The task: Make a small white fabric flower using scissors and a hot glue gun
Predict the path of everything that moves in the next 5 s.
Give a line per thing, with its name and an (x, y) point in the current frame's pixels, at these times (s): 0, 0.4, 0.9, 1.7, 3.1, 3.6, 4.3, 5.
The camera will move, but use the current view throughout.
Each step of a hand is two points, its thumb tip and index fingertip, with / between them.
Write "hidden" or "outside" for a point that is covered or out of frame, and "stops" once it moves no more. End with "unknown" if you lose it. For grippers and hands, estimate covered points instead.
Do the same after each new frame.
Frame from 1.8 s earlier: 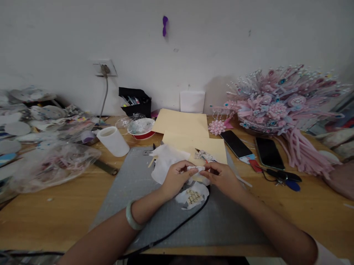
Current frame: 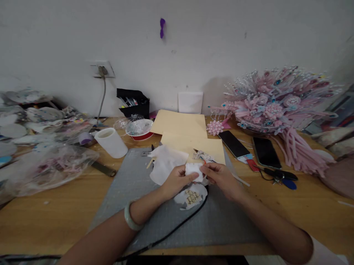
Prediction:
left hand: (199, 174)/(199, 173) (197, 169)/(196, 171) (194, 165)/(191, 178) (193, 167)/(194, 169) (190, 167)/(186, 171) (192, 165)/(191, 166) (193, 167)/(191, 173) (197, 171)/(196, 173)
right hand: (201, 167)/(200, 174) (204, 164)/(204, 174) (202, 165)/(202, 171) (199, 172)/(200, 175) (202, 168)/(203, 172) (201, 167)/(201, 171) (198, 171)/(199, 175) (196, 174)/(197, 178)

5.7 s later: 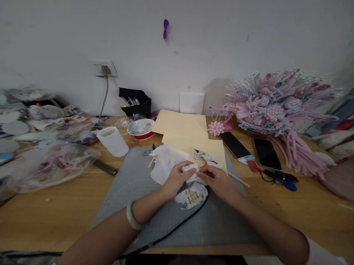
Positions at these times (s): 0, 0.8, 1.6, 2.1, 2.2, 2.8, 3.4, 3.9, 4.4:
small white fabric square: (191, 169) (191, 169) (194, 169) (192, 170) (192, 170) (193, 170) (194, 168) (196, 165) (199, 163)
left hand: (197, 169)/(196, 169) (198, 169)/(196, 170) (196, 167)/(196, 169) (195, 167)/(192, 169) (194, 167)/(192, 170) (194, 166)/(192, 169) (192, 163)/(191, 169) (189, 160)/(191, 167) (194, 166)/(193, 171)
right hand: (198, 173)/(197, 177) (197, 173)/(197, 177) (200, 169)/(201, 175) (199, 172)/(199, 176) (199, 171)/(200, 176) (199, 171)/(201, 176) (200, 169)/(202, 174) (203, 165)/(204, 171) (205, 163)/(207, 169)

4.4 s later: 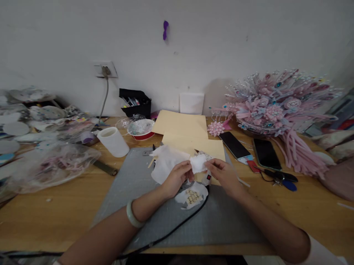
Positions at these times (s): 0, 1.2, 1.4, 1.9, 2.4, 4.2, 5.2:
small white fabric square: (199, 163) (177, 151) (180, 153) (181, 152) (182, 152) hidden (199, 166)
ragged white fabric scrap: (191, 194) (191, 194) (188, 196) (190, 192) (200, 175) (204, 162) (204, 177)
left hand: (194, 166)/(193, 172) (175, 154)/(179, 163) (178, 155)/(180, 165) stops
right hand: (205, 163)/(207, 169) (201, 180)/(197, 176) (197, 190)/(196, 188) (197, 183)/(193, 183) (205, 165)/(202, 166) (210, 163)/(206, 161) (202, 168)/(202, 171)

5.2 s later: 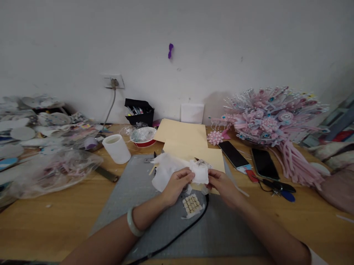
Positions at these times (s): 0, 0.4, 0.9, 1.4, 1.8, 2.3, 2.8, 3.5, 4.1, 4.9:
small white fabric square: (199, 174) (194, 179) (166, 202) (166, 202) (166, 202) (166, 202) (166, 202) (166, 202) hidden hidden
ragged white fabric scrap: (204, 184) (208, 168) (204, 167) (203, 168) (203, 168) (209, 175) (195, 180) (196, 183) (198, 185) (197, 181)
large white fabric sheet: (166, 169) (166, 169) (166, 169) (166, 166) (160, 160) (162, 165) stops
left hand: (194, 173)/(190, 182) (189, 174)/(185, 181) (172, 193)/(173, 192) (188, 190)/(191, 172) (177, 178)/(179, 170) (191, 174)/(189, 174) (195, 181)/(187, 163) (193, 176)/(188, 165) (200, 191)/(204, 184) (198, 179)/(199, 179)
right hand: (202, 175)/(202, 179) (212, 167)/(211, 170) (209, 169)/(207, 169) (208, 171)/(206, 169) (208, 172)/(206, 171) (211, 176)/(207, 177) (200, 179)/(197, 180) (200, 181)/(198, 181) (203, 176)/(201, 176) (203, 184)/(194, 180)

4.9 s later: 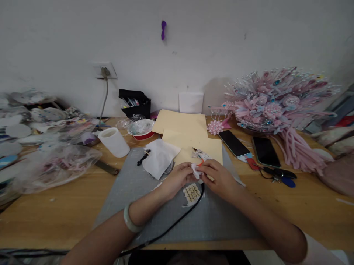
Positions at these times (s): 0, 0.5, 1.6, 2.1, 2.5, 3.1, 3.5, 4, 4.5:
small white fabric square: hidden hidden hidden (164, 194) (173, 191) (187, 161) (189, 160) (192, 162) (196, 174)
right hand: (203, 174)/(194, 171) (201, 168)/(199, 165) (193, 188)/(193, 189) (194, 192)/(191, 191) (194, 192)/(191, 191) (193, 194)/(191, 191) (193, 194)/(191, 189) (195, 174)/(196, 175) (199, 171)/(198, 171)

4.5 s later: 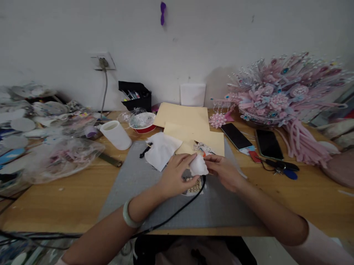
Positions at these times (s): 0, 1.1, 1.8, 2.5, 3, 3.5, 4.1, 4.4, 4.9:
small white fabric square: (198, 165) (201, 163) (196, 166) (194, 166) (184, 157) (179, 158) stops
ragged white fabric scrap: hidden (201, 166) (197, 170) (199, 167) (208, 153) (198, 172) (197, 171) (197, 170) (198, 167)
left hand: (197, 176)/(197, 154) (188, 164)/(191, 154) (194, 168)/(196, 164) (191, 164)/(193, 164) (184, 159)/(183, 153) (193, 171)/(194, 159) (199, 183)/(204, 163) (196, 185)/(202, 161) (200, 177)/(198, 167)
right hand: (202, 162)/(201, 163) (202, 160)/(200, 159) (197, 167)/(194, 165) (200, 162)/(203, 165) (213, 151)/(218, 156) (201, 166)/(198, 167) (199, 163)/(197, 159) (200, 161)/(201, 165) (202, 160)/(202, 164)

